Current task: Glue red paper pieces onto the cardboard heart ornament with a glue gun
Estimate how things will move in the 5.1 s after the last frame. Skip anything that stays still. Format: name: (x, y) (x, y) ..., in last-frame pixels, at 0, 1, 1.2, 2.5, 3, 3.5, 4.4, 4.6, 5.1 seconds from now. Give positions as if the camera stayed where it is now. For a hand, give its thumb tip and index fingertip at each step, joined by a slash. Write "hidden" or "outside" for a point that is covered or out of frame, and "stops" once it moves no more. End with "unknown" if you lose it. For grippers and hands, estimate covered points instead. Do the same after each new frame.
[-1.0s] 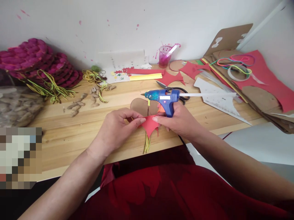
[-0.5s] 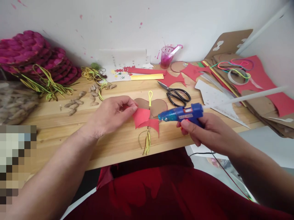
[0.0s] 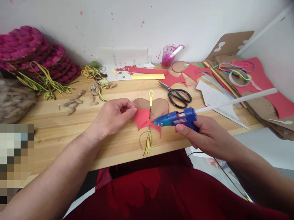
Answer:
blue hot glue gun: (180, 118) (175, 100) (169, 100) (170, 94) (174, 90) (181, 93) (182, 96) (182, 96) (178, 98)
small red paper piece: (142, 118) (150, 121) (151, 121) (151, 121) (158, 129) (160, 116) (151, 121) (151, 121) (157, 122)
left hand: (138, 109)/(135, 113) (146, 118)/(140, 119) (148, 120)/(141, 120) (147, 115)/(142, 117) (154, 117)/(155, 119) (157, 121)/(150, 118) (146, 114)/(150, 117) (147, 114)/(150, 115) (152, 121)/(143, 116)
right hand: (176, 125)/(192, 136) (164, 113)/(166, 114) (160, 114)/(162, 112) (160, 112)/(162, 103) (161, 113)/(164, 103) (163, 112)/(169, 106) (167, 111)/(172, 110) (167, 112)/(171, 108) (162, 116)/(167, 109)

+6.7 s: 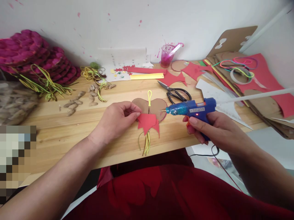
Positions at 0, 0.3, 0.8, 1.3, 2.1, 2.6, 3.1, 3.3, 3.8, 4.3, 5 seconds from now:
blue hot glue gun: (195, 109) (188, 119) (190, 117) (175, 118) (169, 117) (162, 114) (175, 116) (178, 119) (183, 119) stops
small red paper piece: (147, 122) (147, 122) (146, 122) (140, 110) (140, 109) (138, 107) (139, 105) (139, 106) (139, 108) stops
left hand: (140, 113)/(140, 114) (140, 114)/(140, 114) (138, 113)/(139, 114) (131, 106)/(131, 108) (131, 104)/(130, 108) (130, 104)/(129, 107) stops
right hand: (187, 119)/(187, 129) (184, 128)/(187, 137) (184, 126)/(189, 136) (172, 127)/(191, 137) (165, 125)/(184, 134) (160, 123)/(177, 130) (170, 125)/(190, 133) (174, 128)/(195, 137) (179, 127)/(198, 136) (179, 128)/(196, 137) (180, 126)/(198, 135)

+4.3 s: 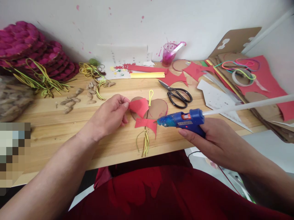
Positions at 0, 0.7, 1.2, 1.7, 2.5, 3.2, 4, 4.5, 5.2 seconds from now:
blue hot glue gun: (185, 120) (184, 119) (176, 115) (168, 113) (165, 112) (163, 107) (179, 111) (179, 111) (189, 85)
small red paper piece: (139, 107) (139, 109) (139, 109) (139, 106) (137, 104) (136, 103) (137, 104) (137, 105) (149, 118)
cardboard heart ornament with yellow tassel: (150, 112) (150, 112) (150, 112) (150, 112) (150, 112) (150, 112) (150, 112) (148, 108) (147, 105)
left hand: (128, 104)/(128, 107) (128, 104)/(129, 107) (128, 104)/(128, 108) (128, 103)/(127, 108) (127, 102)/(126, 106) (126, 102)/(126, 105) (126, 102)/(126, 105) (126, 103)/(126, 105) (140, 111)/(138, 113)
right hand: (179, 129)/(196, 139) (180, 128)/(198, 137) (172, 124)/(189, 132) (165, 122)/(179, 129) (165, 121)/(178, 127) (163, 117)/(176, 122) (176, 120)/(192, 128) (177, 119)/(196, 127) (173, 101)/(177, 102)

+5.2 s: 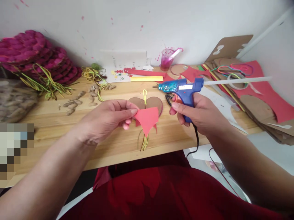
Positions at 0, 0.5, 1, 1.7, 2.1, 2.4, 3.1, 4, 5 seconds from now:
blue hot glue gun: (185, 89) (170, 93) (161, 96) (157, 98) (157, 99) (156, 100) (160, 95) (162, 93) (163, 91)
left hand: (139, 113)/(137, 115) (140, 111)/(137, 113) (138, 113)/(136, 114) (137, 114)/(137, 115) (137, 115)/(137, 115) (136, 115)/(137, 115) (143, 129)/(149, 122) (142, 127)/(150, 122) (147, 124)/(151, 117)
right hand: (170, 103)/(174, 104) (161, 109)/(163, 107) (155, 112)/(158, 104) (153, 114)/(157, 109) (153, 115)/(157, 112) (154, 116)/(155, 109) (155, 111)/(158, 102) (156, 108)/(158, 99) (156, 106)/(160, 101)

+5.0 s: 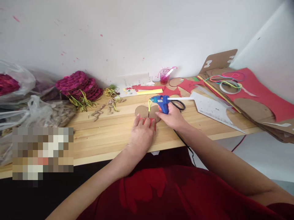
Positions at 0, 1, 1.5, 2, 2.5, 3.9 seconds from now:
blue hot glue gun: (161, 101) (161, 102) (163, 101) (162, 101) (163, 101) (168, 99)
left hand: (149, 127)/(153, 122) (131, 131)/(147, 117) (135, 131)/(151, 115) (140, 130)/(157, 116) (144, 130)/(159, 118) (145, 121)/(151, 108)
right hand: (156, 112)/(159, 108) (157, 113)/(158, 107) (157, 111)/(160, 108) (157, 112)/(159, 108) (158, 111)/(160, 108) (160, 106)/(163, 107)

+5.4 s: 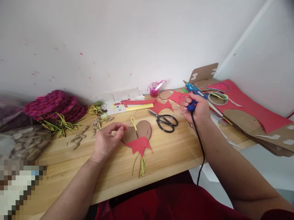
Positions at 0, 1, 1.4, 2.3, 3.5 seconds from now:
blue hot glue gun: (195, 93) (198, 91) (198, 91) (185, 95) (171, 101)
large red paper scrap: (161, 106) (161, 106) (163, 106) (146, 116) (132, 134)
left hand: (123, 127)/(125, 127) (157, 98)/(155, 95) (158, 99)/(157, 96) (139, 104)/(138, 98) (116, 134)/(115, 128)
right hand: (188, 95)/(191, 95) (192, 92)/(195, 95) (192, 91)/(194, 95) (177, 99)/(179, 99) (165, 107)/(167, 108)

